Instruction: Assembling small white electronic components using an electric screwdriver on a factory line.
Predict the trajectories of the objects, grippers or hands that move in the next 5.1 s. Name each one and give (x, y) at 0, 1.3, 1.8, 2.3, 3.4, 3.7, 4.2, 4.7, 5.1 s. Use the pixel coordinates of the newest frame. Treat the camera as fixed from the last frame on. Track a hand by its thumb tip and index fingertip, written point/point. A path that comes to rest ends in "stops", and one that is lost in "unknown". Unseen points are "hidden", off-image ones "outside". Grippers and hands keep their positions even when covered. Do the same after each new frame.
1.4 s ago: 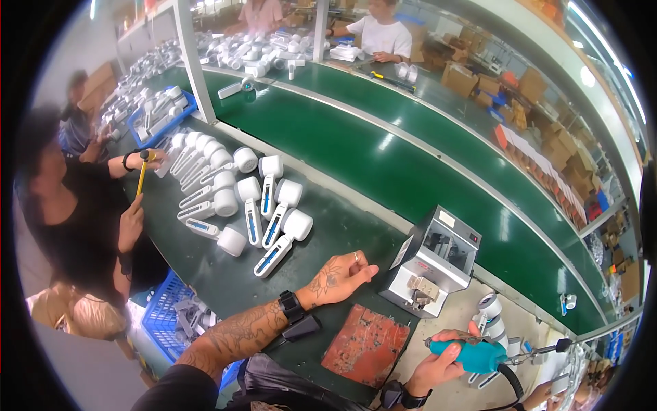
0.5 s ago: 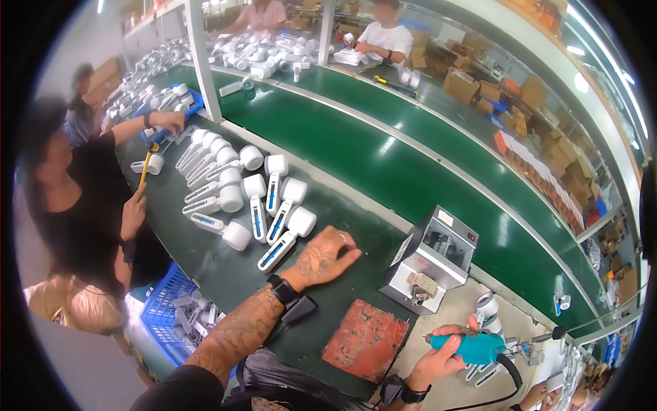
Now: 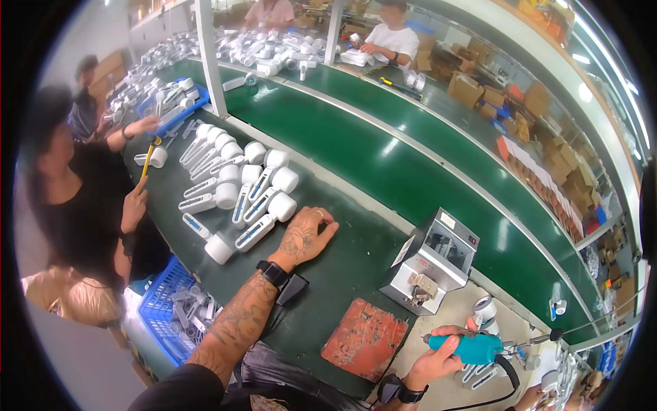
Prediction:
teal electric screwdriver: (470, 348) (473, 370) outside (474, 384) (483, 286) (473, 299) (469, 330) (476, 316) (474, 288)
white handheld mini fan: hidden (479, 321) (479, 320) (470, 341) (399, 336) stops
left hand: (333, 225)/(328, 221) (382, 335)/(394, 316) (481, 329)/(471, 313) (460, 341)/(462, 324) (393, 342)/(401, 328) (392, 343)/(401, 326) (391, 345)/(402, 328) (391, 341)/(402, 325) (386, 340)/(397, 328)
right hand: (458, 335)/(471, 320) (457, 362)/(470, 346) (450, 410)/(464, 390) (462, 379)/(471, 364) (471, 276)/(458, 270) (463, 295)/(450, 287) (459, 327)/(449, 312) (466, 303)/(451, 296) (462, 278)/(448, 277)

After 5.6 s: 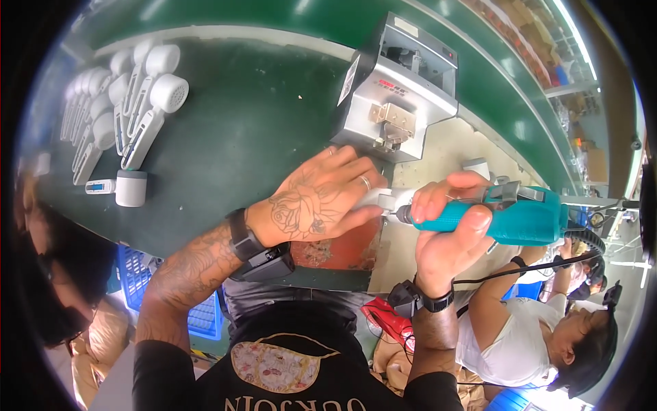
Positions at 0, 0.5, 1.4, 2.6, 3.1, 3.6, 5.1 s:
teal electric screwdriver: (493, 217) (478, 214) (500, 191) (497, 191) (495, 192) (489, 186) (491, 258)
white handheld mini fan: (384, 200) (385, 204) (394, 222) (185, 117) (175, 110) stops
left hand: (371, 211)/(375, 187) (373, 214)/(383, 186) (377, 226)/(393, 203) (266, 154)/(264, 115) (241, 127)/(234, 118) (240, 128)/(229, 134) (457, 200)/(452, 178)
right hand: (491, 218)/(452, 174) (454, 213)/(434, 199) (496, 176)/(492, 161) (490, 177)/(481, 156) (489, 177)/(481, 155) (482, 172)/(477, 153) (478, 254)/(477, 231)

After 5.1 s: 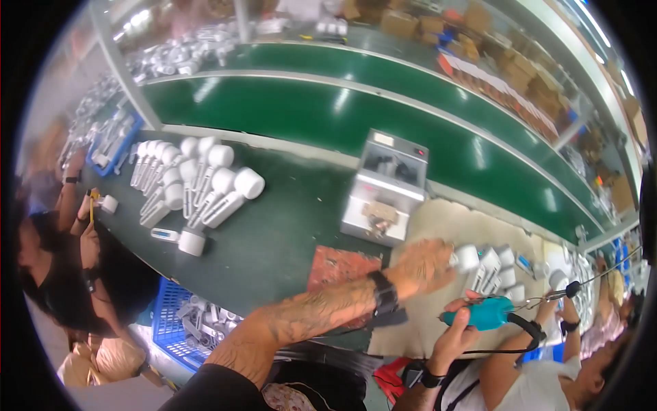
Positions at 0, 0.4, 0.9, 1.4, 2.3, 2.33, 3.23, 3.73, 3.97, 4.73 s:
teal electric screwdriver: (480, 313) (472, 294) (458, 285) (437, 265) (440, 265) (441, 265) (443, 201) (439, 214) (442, 244) (448, 214)
white handheld mini fan: (456, 260) (387, 264) (382, 277) (374, 276) (372, 281) (372, 281) (376, 278) stops
left hand: (449, 270)/(444, 252) (369, 277)/(378, 263) (371, 288)/(376, 270) (371, 285)/(369, 269) (369, 287)/(363, 272) (368, 287)/(363, 272) (369, 284)/(374, 263) (367, 288)/(375, 263) (368, 286)/(372, 264) (367, 285)/(377, 261)
right hand: (463, 310)/(468, 293) (456, 290)/(457, 270) (469, 300)/(433, 260) (436, 273)/(410, 237) (435, 271)/(409, 232) (435, 272)/(408, 233) (429, 185)/(411, 182) (418, 202)/(402, 201) (427, 243)/(414, 225) (431, 205)/(414, 204)

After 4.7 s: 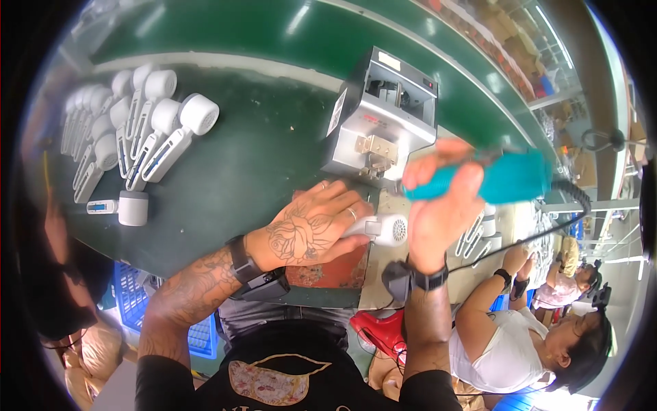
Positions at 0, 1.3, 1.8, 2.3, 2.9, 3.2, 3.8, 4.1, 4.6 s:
teal electric screwdriver: (485, 180) (463, 237) (489, 321) (479, 321) (472, 289) (478, 272) (471, 244) stops
white handheld mini fan: (373, 227) (371, 225) (313, 229) (194, 154) stops
white handheld mini fan: hidden (442, 224) (442, 224) (442, 224) (433, 242) (378, 235) (368, 237) stops
left hand: (358, 241)/(370, 212) (358, 236)/(364, 214) (289, 247)/(296, 233) (406, 227)/(400, 204) (421, 250)/(427, 226) (363, 244)/(369, 226) (361, 244)/(360, 225) (361, 245)/(358, 231) (363, 244)/(362, 225)
right hand: (473, 167)/(435, 155) (454, 236)/(422, 219) (508, 334)/(483, 297) (478, 341)/(452, 299) (458, 297)/(445, 261) (470, 273)/(451, 234) (462, 251)/(423, 200) (453, 253)/(420, 198) (447, 258)/(416, 199)

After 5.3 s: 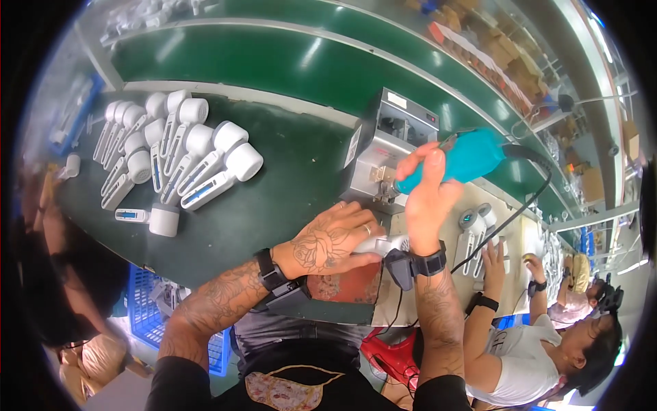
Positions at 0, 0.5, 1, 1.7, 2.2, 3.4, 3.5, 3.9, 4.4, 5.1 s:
teal electric screwdriver: (457, 162) (470, 215) (453, 219) (483, 225) (479, 220) (474, 233) (472, 236) (457, 237) (506, 249) (477, 241)
white handheld mini fan: (381, 246) (382, 245) (379, 245) (385, 245) (385, 245) (381, 242) (380, 243) (378, 241) (382, 258) (251, 200)
left hand: (372, 256)/(383, 232) (373, 255)/(375, 231) (372, 255)/(374, 234) (378, 255)/(378, 231) (375, 251)/(379, 230) (370, 249)/(378, 231) (370, 249)/(378, 230) (369, 248)/(377, 229) (366, 264)/(383, 245) (246, 220)/(241, 200)
right hand: (437, 148)/(420, 149) (450, 207)/(431, 194) (429, 212)/(419, 213) (478, 222)/(456, 202) (477, 217)/(456, 195) (458, 228)/(432, 206) (457, 236)/(430, 210) (438, 238)/(420, 222) (508, 237)/(490, 223) (471, 234)/(460, 214)

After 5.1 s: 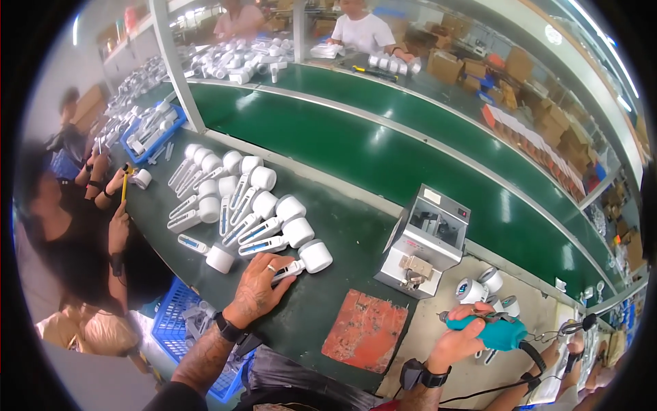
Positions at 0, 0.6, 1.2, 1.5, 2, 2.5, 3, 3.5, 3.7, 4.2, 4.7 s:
teal electric screwdriver: (490, 330) (486, 329) (488, 324) (491, 321) (486, 319) (483, 320) (479, 329) (474, 327) stops
white handheld mini fan: (275, 221) (274, 224) (269, 210) (267, 207) (263, 201) stops
white handheld mini fan: (281, 240) (277, 241) (273, 222) stops
white handheld mini fan: (300, 264) (306, 251) (299, 236) (297, 229) (288, 230) stops
left hand: (291, 279)/(291, 262) (325, 259)/(323, 224) (314, 239)/(305, 208) (312, 232)/(302, 203) (259, 254)/(238, 221) (273, 249)/(277, 230) (359, 246)/(368, 239) (363, 249)/(369, 246) (370, 251)/(369, 245) (372, 255)/(372, 248) (373, 257)/(372, 250)
right hand: (483, 323)/(480, 304) (479, 322)/(476, 304) (486, 315)/(480, 299) (485, 310)/(479, 295) (485, 310)/(479, 293) (475, 314)/(474, 297) (467, 320)/(471, 301) (462, 322)/(467, 303) (459, 322)/(464, 302) stops

